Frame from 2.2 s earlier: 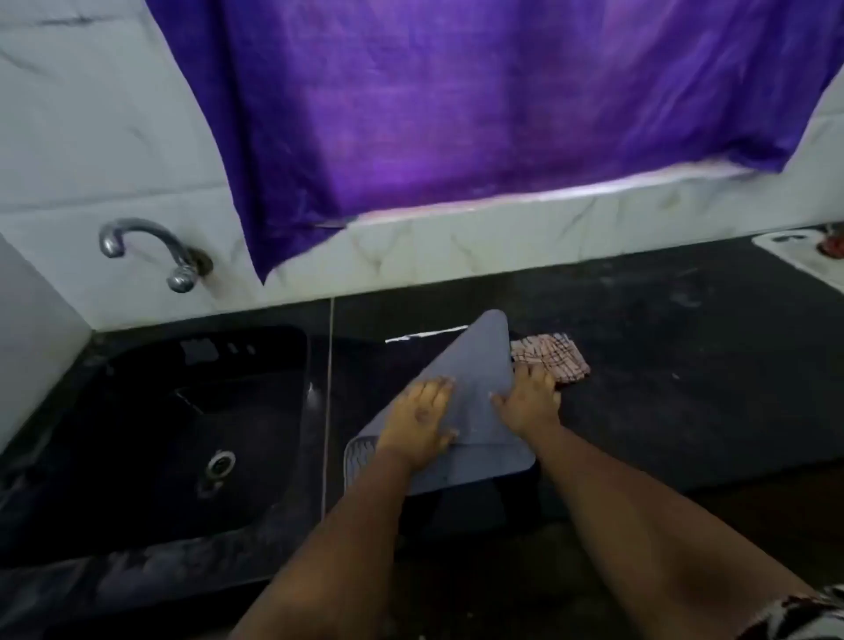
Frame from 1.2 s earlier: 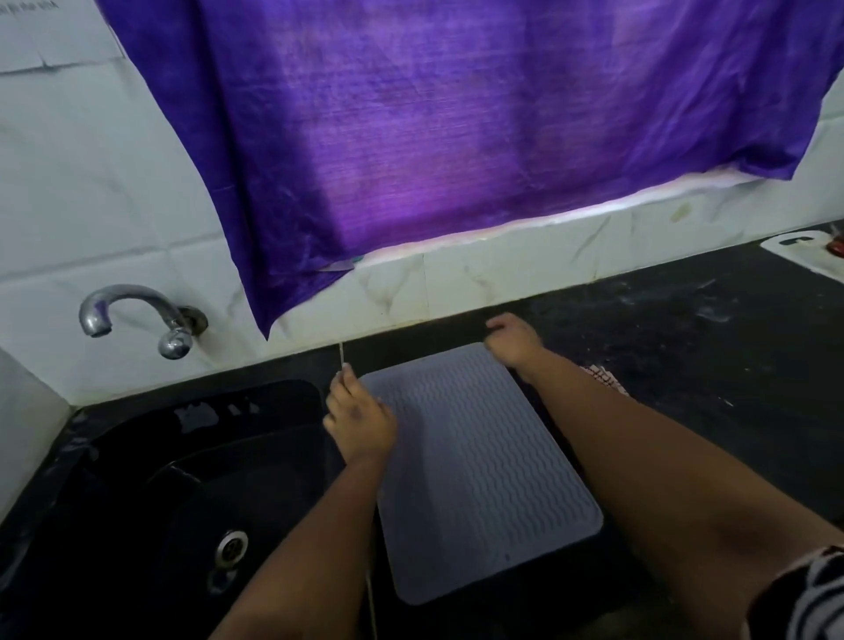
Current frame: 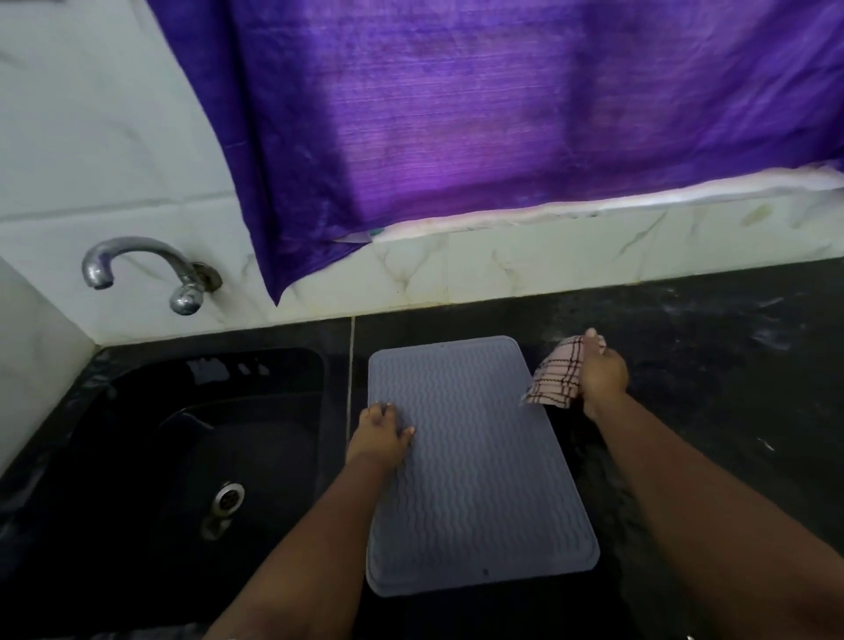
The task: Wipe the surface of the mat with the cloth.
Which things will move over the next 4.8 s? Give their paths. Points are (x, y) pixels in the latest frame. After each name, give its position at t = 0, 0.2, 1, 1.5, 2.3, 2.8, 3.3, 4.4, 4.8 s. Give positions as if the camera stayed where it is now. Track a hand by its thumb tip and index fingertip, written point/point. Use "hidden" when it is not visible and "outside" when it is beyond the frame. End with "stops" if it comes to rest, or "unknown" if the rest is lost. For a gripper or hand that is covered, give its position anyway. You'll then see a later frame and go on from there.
checked cloth: (561, 371) (503, 363) (394, 352) (371, 349) (373, 376) (370, 466) (358, 489) (348, 541) (373, 616)
left hand: (411, 424)/(389, 402) (387, 417)/(377, 414) (360, 360)/(359, 345) (365, 354)/(359, 342) (370, 363)/(380, 355) (379, 374)/(376, 349) (391, 399)/(380, 358) (388, 429)/(384, 388) (388, 478)/(379, 431)
right hand: (592, 332)/(583, 353) (525, 319)/(491, 341) (382, 371)/(379, 352) (381, 352)/(379, 342) (372, 399)/(370, 373) (378, 465)/(379, 457) (367, 497)/(363, 477) (366, 533)/(367, 531) (385, 628)/(376, 559)

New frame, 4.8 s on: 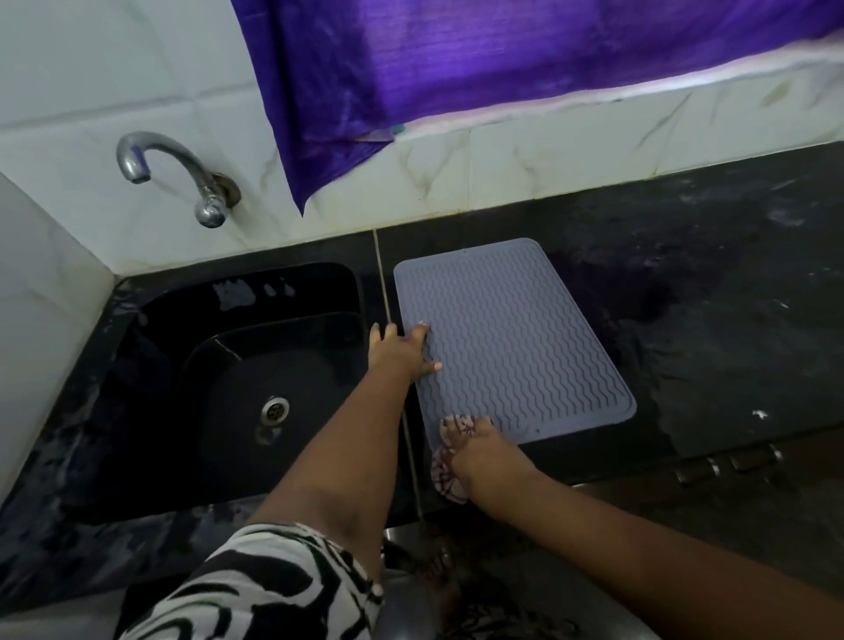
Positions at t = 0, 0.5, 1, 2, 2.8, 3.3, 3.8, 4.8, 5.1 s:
checked cloth: (454, 458) (513, 370) (407, 250) (409, 277) (425, 350) (418, 338) (450, 394) (460, 422) (483, 470)
left hand: (440, 362)/(424, 324) (422, 328)/(415, 323) (421, 339)/(405, 267) (404, 345)/(404, 267) (404, 342)/(399, 263) (414, 321)/(416, 289) (419, 315)/(413, 286) (447, 381)/(436, 369) (448, 394)/(434, 355)
right hand: (459, 474)/(441, 425) (506, 358)/(493, 357) (415, 251)/(408, 238) (405, 279)/(413, 263) (428, 350)/(423, 353) (423, 330)/(424, 318) (448, 385)/(449, 389) (469, 417)/(466, 414) (497, 458)/(490, 449)

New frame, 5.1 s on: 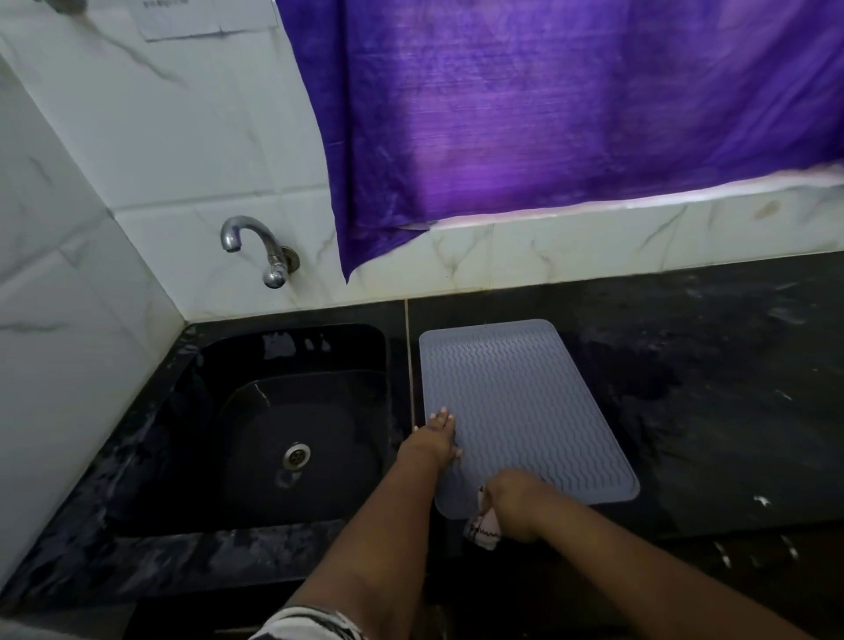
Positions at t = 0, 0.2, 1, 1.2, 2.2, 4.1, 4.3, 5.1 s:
checked cloth: (484, 523) (512, 480) (447, 328) (447, 345) (469, 382) (456, 442) (471, 512) (539, 421)
left hand: (457, 449)/(447, 413) (457, 456)/(448, 412) (446, 398)/(440, 334) (446, 399)/(440, 333) (445, 395)/(435, 330) (446, 381)/(445, 364) (462, 387)/(444, 365) (460, 403)/(453, 385)
right hand: (497, 512)/(492, 504) (510, 478)/(500, 480) (444, 329)/(449, 324) (448, 348)/(453, 340) (469, 382)/(465, 377) (463, 447)/(451, 432) (487, 503)/(474, 491) (539, 438)/(520, 413)

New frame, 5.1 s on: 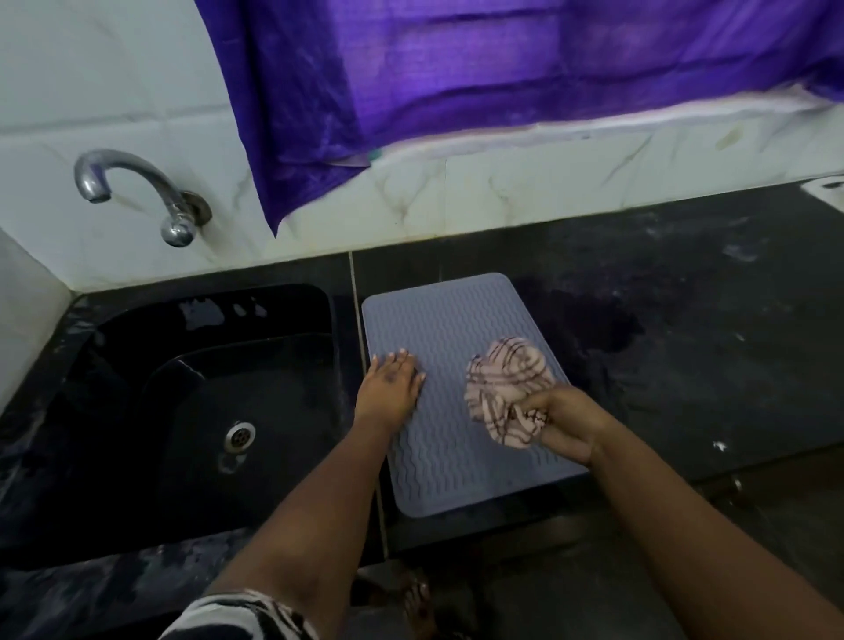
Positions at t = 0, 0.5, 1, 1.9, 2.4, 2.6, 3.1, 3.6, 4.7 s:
checked cloth: (508, 392) (415, 272) (428, 346) (446, 389) (437, 377) (462, 441) (450, 397) (471, 437) (500, 350)
left hand: (419, 371)/(409, 350) (401, 306)/(396, 287) (399, 309)/(393, 286) (400, 305)/(394, 287) (405, 305)/(403, 289) (407, 306)/(402, 289) (431, 334)/(423, 315) (428, 329)/(413, 313) (415, 326)/(414, 303)
right hand: (508, 411)/(487, 384) (417, 280)/(412, 262) (434, 346)/(420, 338) (449, 379)/(431, 372) (420, 389)/(419, 372) (470, 441)/(444, 435) (456, 415)/(448, 378) (479, 439)/(461, 425) (481, 332)/(482, 338)

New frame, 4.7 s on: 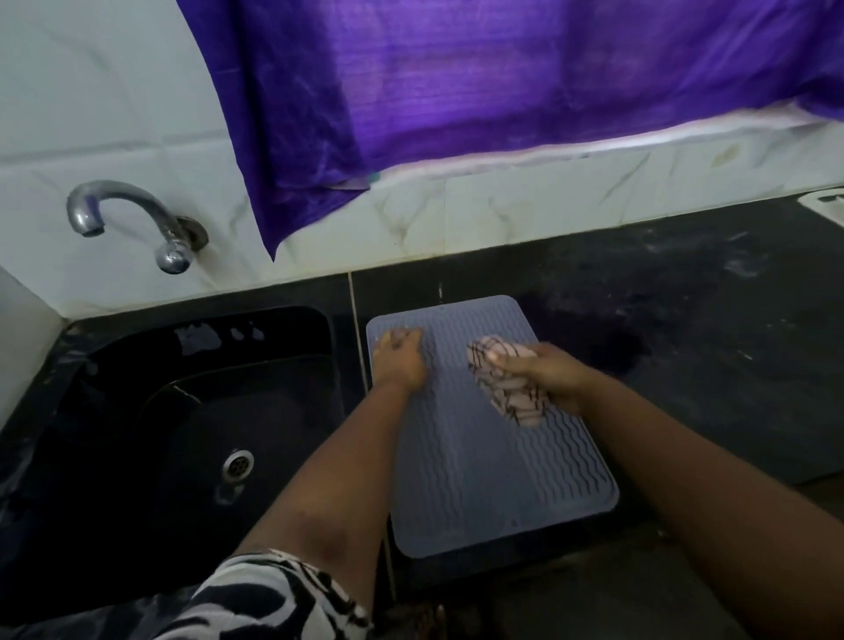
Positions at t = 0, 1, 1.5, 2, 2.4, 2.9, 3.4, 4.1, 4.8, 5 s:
checked cloth: (508, 380) (453, 326) (481, 417) (470, 365) (505, 500) (490, 437) (510, 484) (508, 411) (464, 323) (483, 383)
left hand: (418, 352)/(417, 327) (434, 329)/(436, 301) (425, 330)/(432, 308) (445, 351)/(447, 331) (450, 346)/(448, 331) (461, 379)/(458, 355) (457, 384)/(450, 359) (436, 366)/(430, 341) (445, 323)/(438, 298) (443, 321)/(438, 300)
right hand: (488, 363)/(488, 367) (458, 329)/(448, 315) (474, 441)/(465, 398) (458, 379)/(455, 355) (505, 515)/(492, 492) (486, 455)/(475, 426) (529, 504)/(502, 471) (518, 415)/(505, 399) (460, 329)/(456, 321) (471, 387)/(474, 370)

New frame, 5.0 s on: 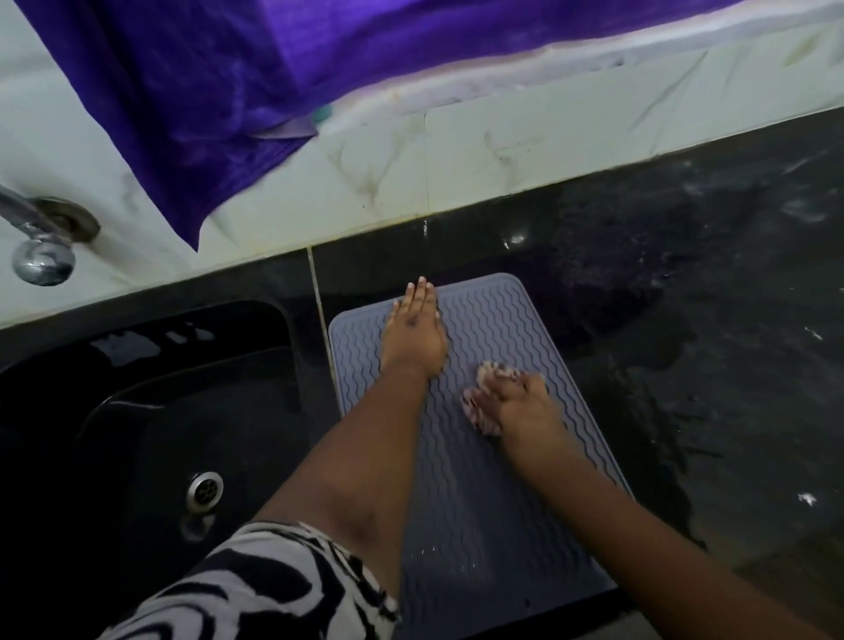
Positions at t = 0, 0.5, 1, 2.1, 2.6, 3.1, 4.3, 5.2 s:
checked cloth: (489, 397) (462, 303) (501, 419) (538, 490) (605, 633) (559, 402) (454, 277) (500, 370)
left hand: (433, 311)/(424, 282) (435, 312)/(429, 285) (439, 312)/(434, 278) (494, 440)/(473, 390) (493, 444)/(469, 396) (469, 373)/(439, 352) (460, 391)/(427, 286) (460, 381)/(449, 310)
right hand: (475, 406)/(477, 378) (450, 310)/(455, 294) (511, 408)/(504, 414) (537, 533)/(505, 477) (617, 626)/(602, 618) (534, 361)/(528, 376) (444, 284)/(444, 281) (483, 401)/(478, 361)

